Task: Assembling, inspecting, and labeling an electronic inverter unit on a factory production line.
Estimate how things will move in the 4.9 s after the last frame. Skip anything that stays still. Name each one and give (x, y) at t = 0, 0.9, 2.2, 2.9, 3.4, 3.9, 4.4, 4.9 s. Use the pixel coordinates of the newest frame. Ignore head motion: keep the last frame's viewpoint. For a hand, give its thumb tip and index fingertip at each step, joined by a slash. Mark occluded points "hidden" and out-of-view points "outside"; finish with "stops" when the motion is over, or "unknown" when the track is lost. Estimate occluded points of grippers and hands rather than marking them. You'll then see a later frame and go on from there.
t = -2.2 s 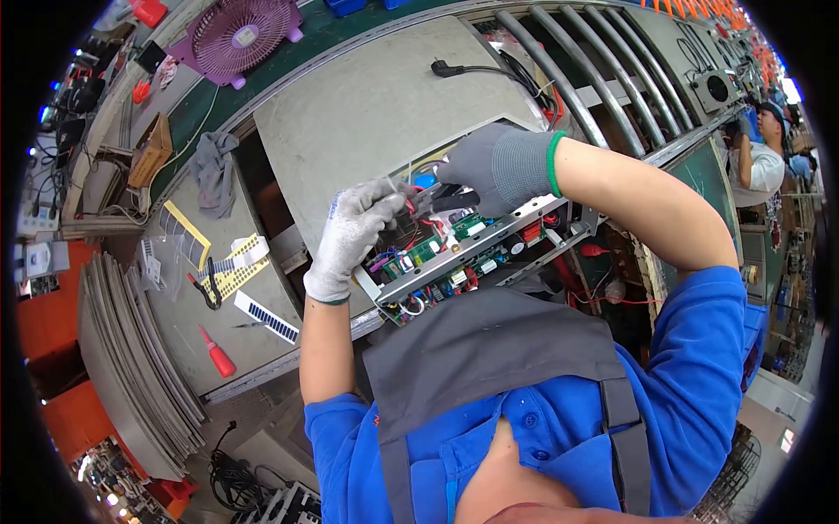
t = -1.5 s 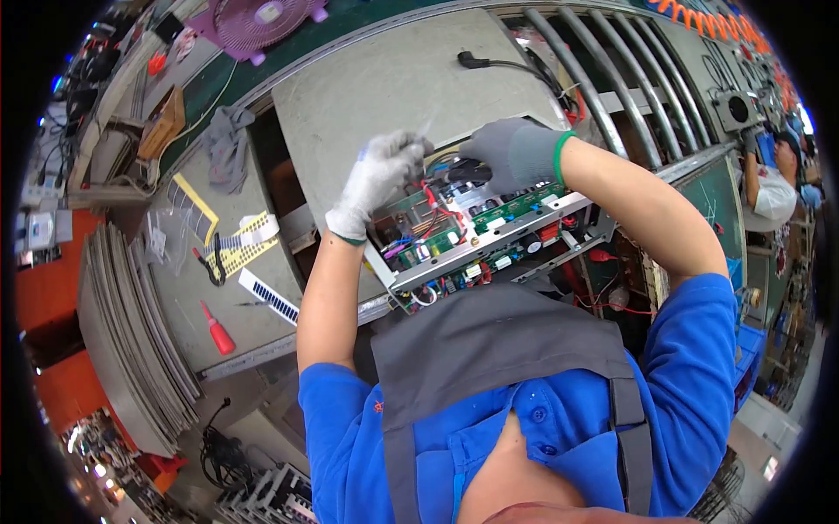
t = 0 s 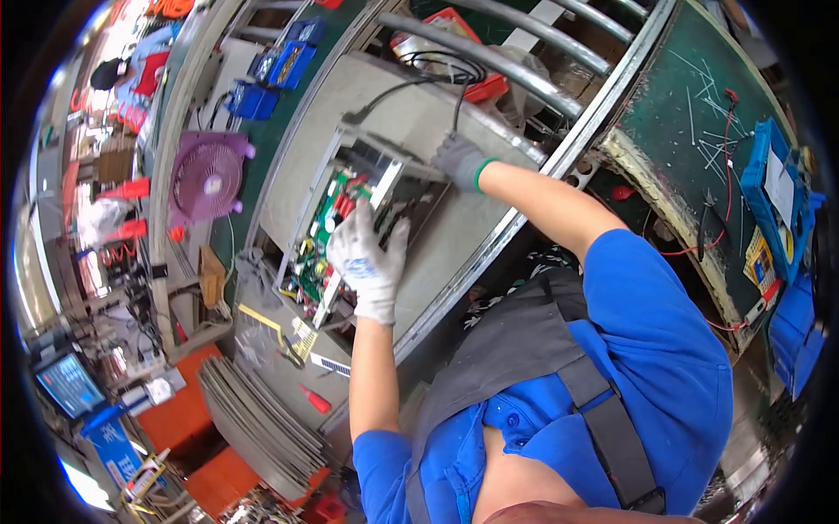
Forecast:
open inverter unit with purple front panel and power cord: (361, 223) (374, 292) (392, 341) (389, 348) (391, 350) (388, 329) (378, 335) (381, 339)
left hand: (394, 220)/(366, 197) (367, 292)/(347, 265) (404, 402)/(382, 392) (402, 411)/(383, 408) (410, 420)/(386, 409) (397, 397)/(372, 385) (389, 387)/(363, 368) (390, 396)/(368, 383)
right hand: (450, 173)/(439, 163) (481, 302)/(480, 296) (487, 331)/(482, 320) (482, 327)/(489, 321) (481, 320)/(488, 313) (481, 298)/(484, 291) (470, 328)/(467, 321) (472, 332)/(473, 323)

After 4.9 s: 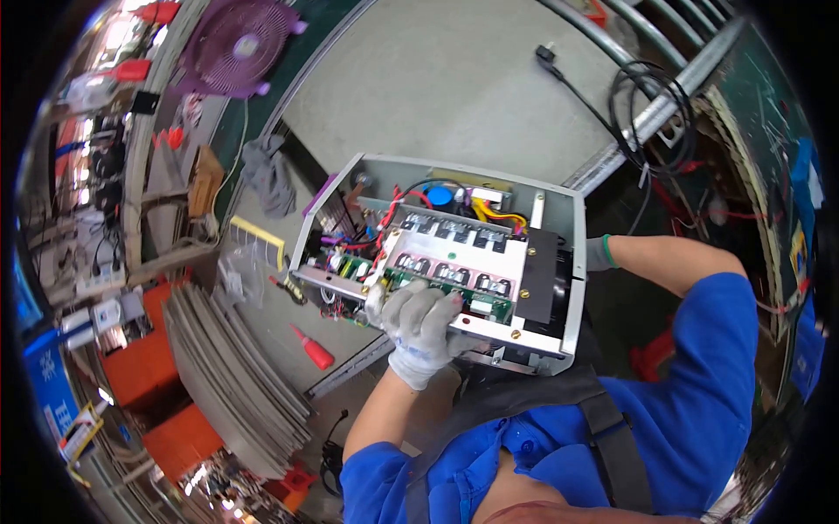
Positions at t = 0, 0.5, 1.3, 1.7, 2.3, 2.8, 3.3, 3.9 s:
open inverter unit with purple front panel and power cord: (443, 259) (443, 256) (447, 226) (366, 155) (370, 141) (404, 158) (397, 144) (406, 131)
left hand: (489, 331)/(458, 304) (489, 329)/(457, 288) (506, 218)/(466, 186) (297, 109)/(294, 117) (268, 262)/(278, 248) (277, 267)/(308, 227) (353, 262)/(331, 257) (328, 305)/(333, 318)
right hand: (549, 273)/(549, 263) (546, 256)/(546, 246) (573, 288)/(559, 267) (528, 71)/(523, 43) (403, 28)/(425, 26) (449, 54)/(458, 46) (414, 29)/(408, 19) (379, 204)/(346, 182)

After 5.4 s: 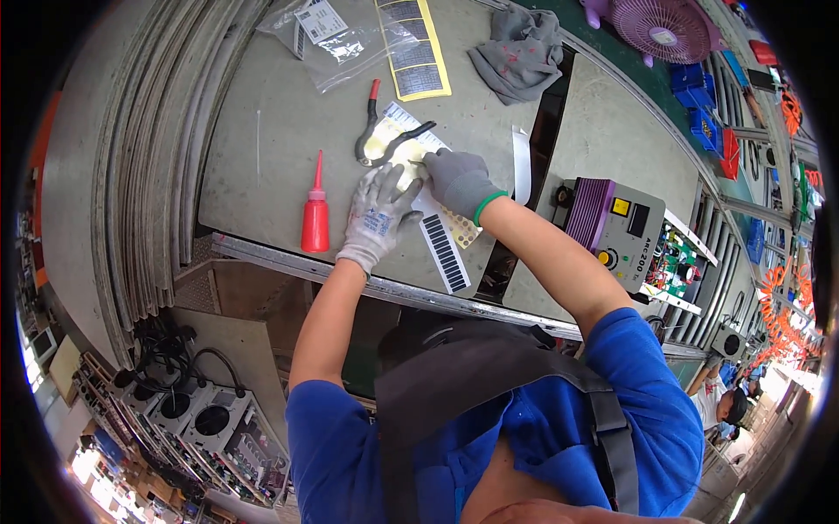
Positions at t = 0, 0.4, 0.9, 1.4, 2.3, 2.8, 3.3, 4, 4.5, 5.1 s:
metal tweezers: (422, 162) (447, 195) (665, 225) (660, 219) (473, 225) (474, 175) (469, 168) (721, 95) (716, 80) (740, 281)
yellow sheet of small round stickers: (426, 183) (437, 163) (431, 183) stops
small white barcode label: hidden hidden hidden hidden hidden (465, 171) (459, 166) (715, 76) (710, 62) (746, 270)
left hand: (418, 216)/(420, 181) (419, 209)/(424, 177) (639, 167)/(633, 169) (647, 194)/(642, 185) (438, 233)/(412, 193) (461, 205)/(456, 177) (458, 207)/(455, 177) (448, 205)/(446, 178) (443, 204)/(439, 176) (437, 196)/(433, 166)
right hand: (433, 175)/(433, 170) (454, 199)/(450, 183) (666, 226)/(666, 223) (662, 223)/(660, 218) (479, 231)/(482, 223) (479, 179)/(482, 172) (473, 172)/(476, 168) (720, 93)/(717, 90) (717, 82)/(714, 79) (738, 285)/(740, 282)

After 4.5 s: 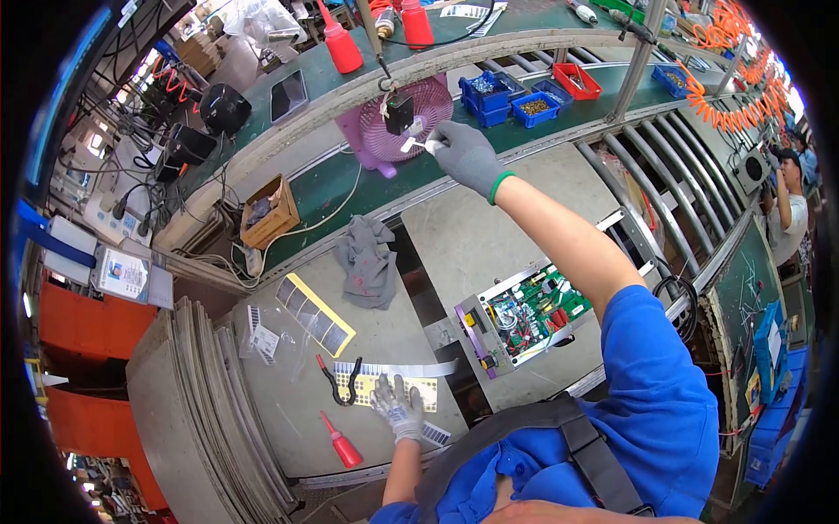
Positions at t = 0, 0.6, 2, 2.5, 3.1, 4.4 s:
metal tweezers: (426, 145) (635, 210) (642, 219) (642, 224) (641, 223) (428, 143)
small white barcode label: (408, 144) (623, 201) hidden hidden hidden (409, 142)
left hand: (415, 391)/(398, 378) (408, 389)/(390, 375) (523, 273)/(507, 269) (518, 274)/(501, 272) stops
right hand: (430, 142)/(432, 138) (638, 215)/(640, 208) (640, 215)/(636, 216) (641, 223)/(637, 223) (641, 222)/(638, 224) (429, 142)/(432, 138)

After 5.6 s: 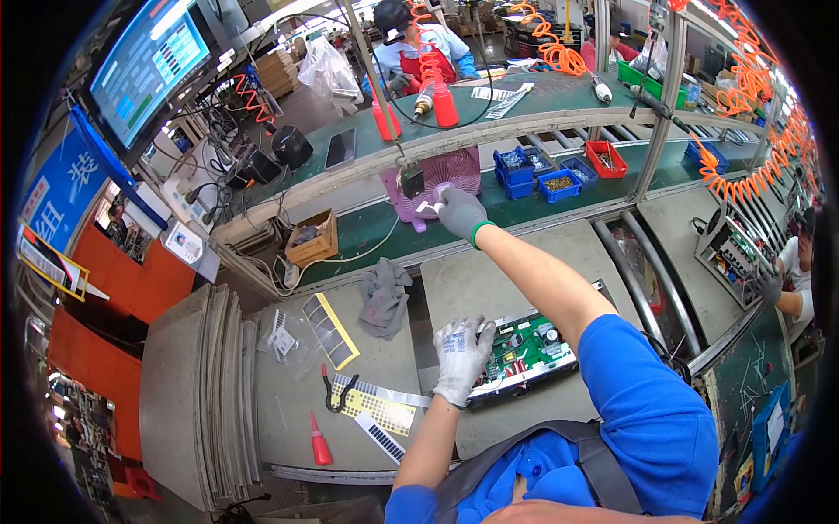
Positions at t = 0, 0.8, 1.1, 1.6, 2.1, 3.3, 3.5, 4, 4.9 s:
metal tweezers: (435, 207) (457, 226) (433, 207) (429, 207) (432, 210) (558, 280) (566, 269) (517, 215) (526, 235)
small white barcode label: (422, 207) (446, 230) (419, 207) (415, 206) (419, 209) (541, 272) (550, 258) (503, 206) (510, 226)
small black barcode scanner: (412, 181) (412, 181) (412, 181) (412, 181) (412, 181) (412, 181) (388, 184) (477, 191) (426, 197)
left hand: (492, 328)/(480, 321) (498, 333)/(488, 324) (477, 335)/(480, 322) (485, 339)/(482, 327) (489, 336)/(479, 326) (453, 284)/(420, 264) (409, 182)/(345, 163) (487, 197)/(473, 174) (447, 204)/(436, 188)
right hand: (439, 205)/(442, 204) (458, 226)/(463, 222) (436, 208)/(438, 203) (430, 207)/(433, 206) (435, 208)/(438, 207) (558, 285)/(554, 286) (569, 271)/(564, 272) (523, 217)/(521, 214) (532, 238)/(528, 235)

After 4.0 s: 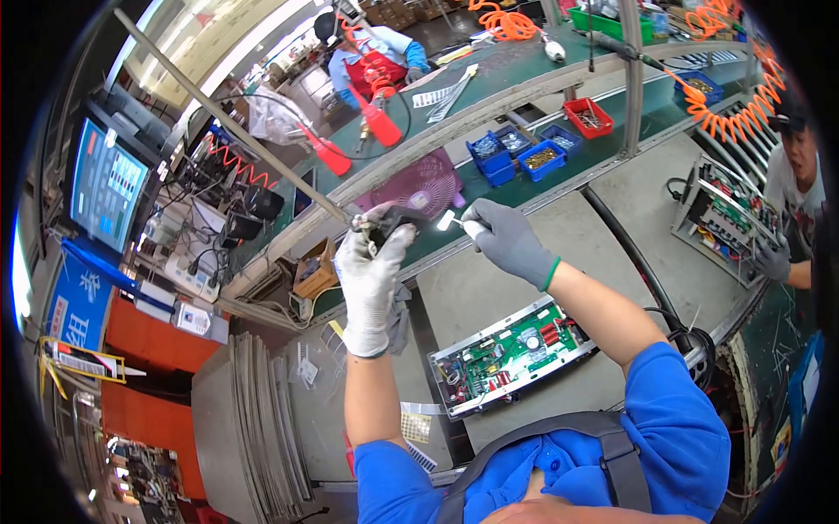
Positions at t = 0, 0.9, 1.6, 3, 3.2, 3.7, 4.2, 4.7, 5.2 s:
open inverter unit with purple front panel and power cord: (511, 356) (511, 356) (539, 343) (498, 360) stops
open inverter unit with loose zip ties: (728, 220) (728, 220) (728, 220) (728, 220) (728, 220) (738, 215) (731, 214) (721, 215) (711, 214)
metal tweezers: (463, 225) (477, 243) (578, 294) hidden hidden hidden hidden hidden hidden
small white barcode label: (446, 220) (458, 239) (568, 288) hidden hidden hidden hidden hidden hidden
small black barcode scanner: (391, 229) (361, 238) (362, 207) (362, 207) (362, 207) hidden hidden hidden hidden
left hand: (407, 230)/(391, 208) (381, 240)/(370, 225) (569, 274)/(563, 267) (397, 464)/(394, 455) (381, 407)/(370, 395) (699, 259)/(698, 239) (739, 219)/(737, 209) (743, 187)/(739, 176) (736, 165)/(729, 156)
right hand: (469, 226)/(468, 222) (484, 245)/(481, 242) (582, 294)/(576, 298) (574, 424)/(566, 422) (658, 401)/(652, 398) (779, 250)/(784, 239) (775, 266)/(781, 251) (770, 197)/(769, 198) (766, 186)/(764, 190)

